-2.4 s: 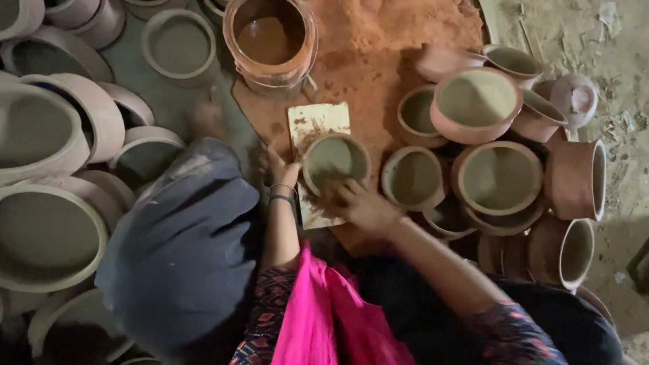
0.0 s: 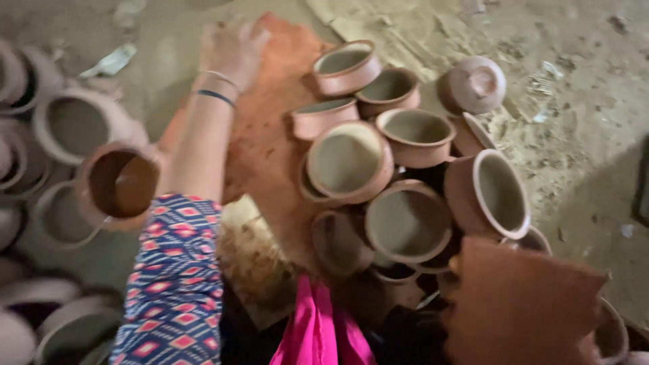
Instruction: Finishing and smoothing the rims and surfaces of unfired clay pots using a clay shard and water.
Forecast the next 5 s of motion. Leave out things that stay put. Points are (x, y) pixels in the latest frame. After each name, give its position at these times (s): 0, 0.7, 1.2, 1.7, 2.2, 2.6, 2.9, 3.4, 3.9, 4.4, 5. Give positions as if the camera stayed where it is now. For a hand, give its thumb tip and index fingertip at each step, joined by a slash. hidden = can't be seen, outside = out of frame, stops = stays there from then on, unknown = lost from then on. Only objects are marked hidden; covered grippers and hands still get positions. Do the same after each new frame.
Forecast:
reddish-brown square smoothing pad: (522, 304) (340, 191) (124, 188) (124, 193) (131, 184) (149, 178) (129, 194) (133, 186) (152, 172) (158, 176) (182, 201)
small round clay pot: (67, 214) (77, 197) (63, 207) (86, 202) (82, 211) (82, 209) (77, 212) (71, 211) (65, 207) (62, 217) (20, 209)
left hand: (255, 46)/(261, 38) (95, 200)/(88, 194) (109, 218)/(108, 220) (115, 219)/(121, 220) (110, 212)/(114, 214) (107, 209)/(114, 211) (103, 209)/(110, 210) (91, 207)/(97, 209) (74, 206)/(86, 211) (29, 189)/(37, 202) outside
right hand: (453, 334)/(451, 315) (361, 196)/(358, 164) (138, 187)/(113, 187) (134, 199)/(109, 177) (131, 183)/(116, 158) (164, 189)/(143, 186) (142, 196)/(120, 184) (140, 198)/(133, 194) (157, 196)/(164, 189) (154, 198)/(164, 189) (171, 193)/(172, 169)

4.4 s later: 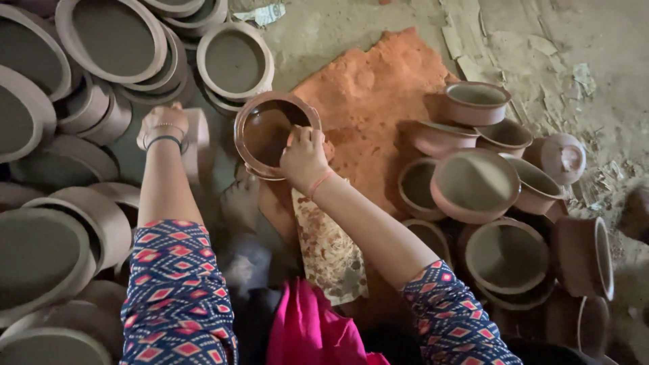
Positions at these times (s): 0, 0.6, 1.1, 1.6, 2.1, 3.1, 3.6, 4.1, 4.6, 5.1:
reddish-brown square smoothing pad: (297, 139) (324, 171) (575, 262) (566, 267) (589, 293) (545, 293) (518, 282) (499, 273) (504, 283) (509, 289)
small round clay pot: (185, 140) (180, 120) (362, 140) (383, 242) (402, 239) (384, 251) (354, 253) (346, 252) stops
left hand: (172, 103)/(167, 118) (186, 63)/(164, 69) (360, 108)/(358, 110) (379, 212)/(384, 211) (379, 202)/(382, 194) (367, 236)/(381, 218) (327, 244)/(337, 236) (326, 245)/(332, 242) (332, 242)/(340, 241) (334, 238)/(340, 231)
right hand: (287, 158)/(295, 153) (324, 162)/(324, 138) (642, 278)/(596, 239) (623, 296)/(578, 258) outside/(595, 267) (592, 310)/(542, 252) (554, 295)/(521, 256) (531, 284)/(500, 255) (538, 297)/(508, 245) (533, 304)/(508, 247)

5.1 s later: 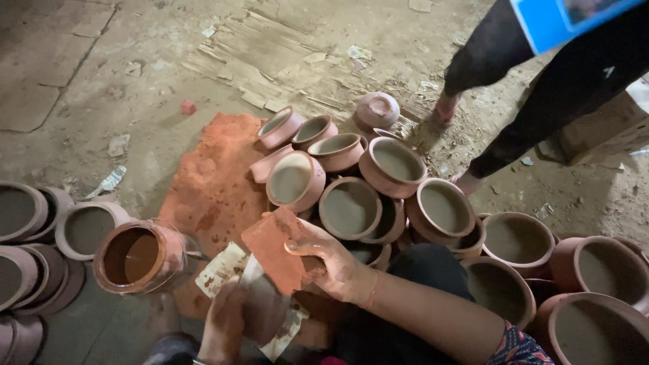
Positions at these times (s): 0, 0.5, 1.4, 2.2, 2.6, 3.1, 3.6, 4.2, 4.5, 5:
reddish-brown square smoothing pad: (281, 248) (286, 244) (275, 298) (271, 334) (245, 245) (234, 296) (255, 302) (285, 247) (269, 285) (268, 315)
small round clay pot: (262, 297) (254, 294) (255, 297) (254, 299) (247, 290) (256, 290) (241, 286) (251, 290) (248, 299) (284, 315)
left hand: (238, 293)/(244, 283) (199, 289)/(221, 278) (199, 323)/(223, 290) (195, 337)/(222, 300) (167, 345)/(215, 290) (190, 340)/(238, 290) (199, 332)/(216, 303) (213, 334)/(229, 302) (197, 334)/(224, 297) (243, 322)/(291, 296)
right hand: (291, 247)/(269, 218) (293, 257)/(271, 211) (299, 327)/(249, 296) (301, 347)/(252, 331) (262, 285)/(231, 235) (258, 317)/(224, 295) (267, 329)/(246, 302) (287, 280)/(279, 249) (283, 304)/(270, 268) (297, 336)/(256, 310)

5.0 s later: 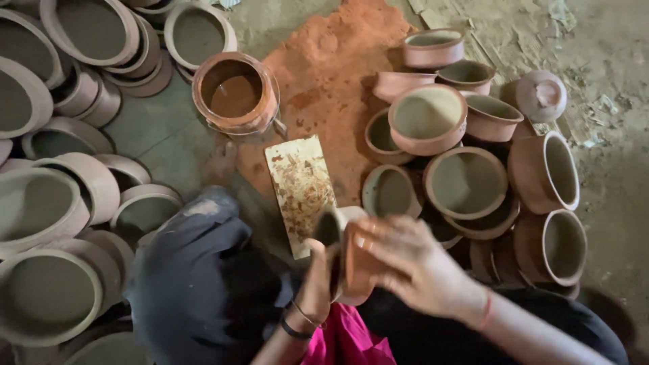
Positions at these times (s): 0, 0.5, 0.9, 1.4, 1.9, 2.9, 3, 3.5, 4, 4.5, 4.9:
reddish-brown square smoothing pad: (365, 253) (362, 259) (369, 259) (362, 249) (369, 271) (376, 252) (360, 267) (364, 250) (377, 234) (380, 228) (362, 219)
small round clay pot: (345, 254) (345, 269) (351, 258) (341, 261) (349, 246) (349, 254) (345, 250) (338, 256) (347, 244) (351, 238) (345, 230)
left hand: (310, 240)/(354, 241) (314, 238)/(354, 239) (308, 228)/(367, 235) (307, 233)/(354, 238) (303, 213)/(356, 214) (304, 258)/(362, 261) (294, 222)/(367, 235) (305, 245)/(343, 253) (314, 243)/(352, 242) (322, 228)/(356, 232) (314, 205)/(355, 209)
right hand: (381, 286)/(359, 244) (368, 285)/(354, 257) (377, 290)/(362, 257) (373, 279)/(352, 244) (378, 316)/(351, 300) (391, 284)/(366, 257) (378, 302)/(349, 285) (376, 281)/(354, 256) (386, 259)/(365, 233) (382, 258)/(362, 229) (374, 252)/(352, 233)

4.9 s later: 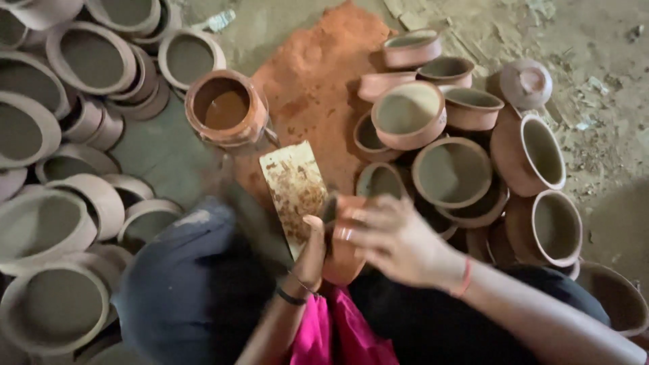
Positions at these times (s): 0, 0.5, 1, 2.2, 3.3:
reddish-brown square smoothing pad: (353, 225) (408, 177) (373, 183) (308, 206) (304, 186)
small round clay pot: (343, 239) (319, 228) (300, 210) (307, 217) (303, 199)
left hand: (310, 217)/(351, 219) (286, 210)/(317, 202) (264, 136)/(276, 147) (354, 334)/(372, 286) (316, 249)/(298, 206)
right hand: (367, 258)/(343, 239) (422, 175)/(410, 150) (384, 178)/(379, 161) (304, 219)/(307, 196) (313, 210)/(299, 195)

